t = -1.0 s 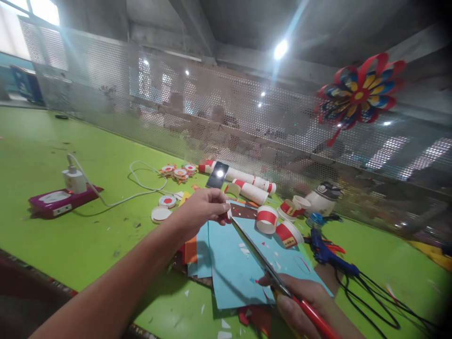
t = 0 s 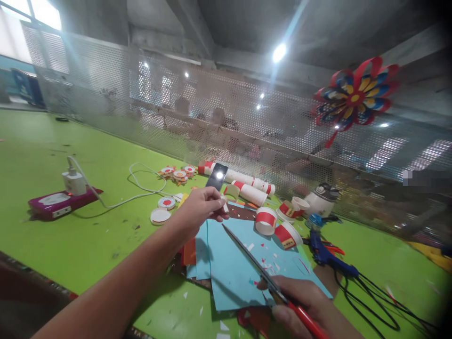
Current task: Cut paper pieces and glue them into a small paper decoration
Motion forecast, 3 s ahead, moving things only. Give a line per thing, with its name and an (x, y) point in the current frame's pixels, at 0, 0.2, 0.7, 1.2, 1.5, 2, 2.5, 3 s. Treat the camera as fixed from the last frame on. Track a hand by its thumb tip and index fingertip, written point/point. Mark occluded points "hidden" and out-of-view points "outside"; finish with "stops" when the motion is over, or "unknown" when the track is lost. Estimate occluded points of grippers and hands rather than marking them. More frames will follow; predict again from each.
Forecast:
red and yellow scissors: hidden (278, 281) (273, 272) (276, 276) (276, 275) (277, 277) (276, 277) (276, 269)
small white paper piece: (225, 207) (226, 206) (240, 203) (245, 212) (246, 214) (246, 215) (246, 215) (237, 210)
left hand: (232, 202)/(223, 205) (233, 199)/(226, 204) (242, 206)/(240, 214) (247, 210)/(248, 219) (246, 211)/(247, 219) (246, 212)/(248, 219) (246, 212)/(246, 220) (237, 205)/(236, 213)

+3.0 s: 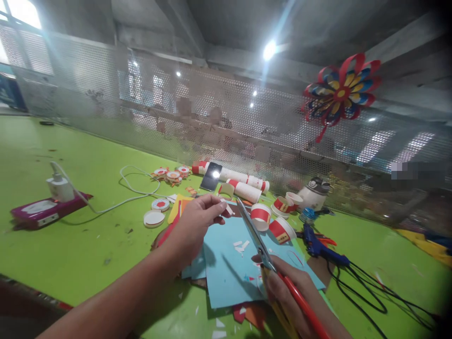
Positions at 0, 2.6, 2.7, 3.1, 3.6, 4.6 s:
red and yellow scissors: (268, 264) hidden hidden hidden hidden (285, 268)
left hand: (228, 203)/(228, 211) (228, 209)/(220, 211) (228, 209)/(221, 211) (225, 204)/(218, 207) (228, 201)/(221, 205) (230, 215)/(227, 217)

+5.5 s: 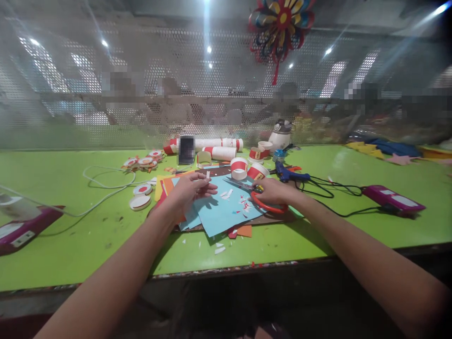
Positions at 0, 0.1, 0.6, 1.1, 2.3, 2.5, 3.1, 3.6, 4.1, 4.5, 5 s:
red and yellow scissors: (257, 193) (258, 195) (264, 206) stops
small white paper piece: (208, 175) (208, 177) (210, 182) (211, 182) (221, 190) (221, 189) (222, 188) (222, 189) (220, 186) (219, 187) (216, 186)
small white paper strip: hidden hidden hidden (225, 195) (224, 186) (224, 186) (223, 185) (225, 185) (222, 184) stops
left hand: (212, 181)/(210, 181) (212, 182)/(210, 181) (214, 186)/(211, 187) (214, 185)/(212, 186) (224, 190)/(226, 193) (224, 188)/(225, 191) (223, 186)/(225, 191) stops
right hand: (253, 197)/(253, 189) (255, 198)/(253, 188) (229, 192)/(228, 189) (230, 191)/(230, 189) (225, 183)/(226, 185) (225, 182)/(225, 184) (224, 182)/(224, 184) (224, 180)/(224, 180) (222, 183)/(223, 187) stops

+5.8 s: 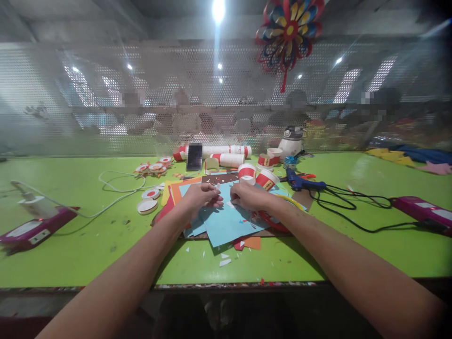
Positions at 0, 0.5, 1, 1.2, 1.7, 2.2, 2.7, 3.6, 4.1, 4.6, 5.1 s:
small white paper piece: (217, 188) (217, 187) (217, 188) (217, 189) (221, 190) (219, 181) (216, 178) (223, 189) stops
left hand: (223, 192)/(219, 194) (221, 192)/(218, 194) (222, 190)/(219, 193) (222, 190)/(218, 192) (224, 193)/(221, 193) (223, 185)/(222, 188) (221, 184)/(220, 186) (228, 193)/(227, 193) stops
right hand: (235, 201)/(234, 202) (233, 199)/(233, 195) (232, 200)/(230, 194) (234, 196)/(234, 191) (233, 196)/(229, 198) (224, 182)/(224, 190) (225, 178)/(227, 185) (227, 184)/(226, 187) stops

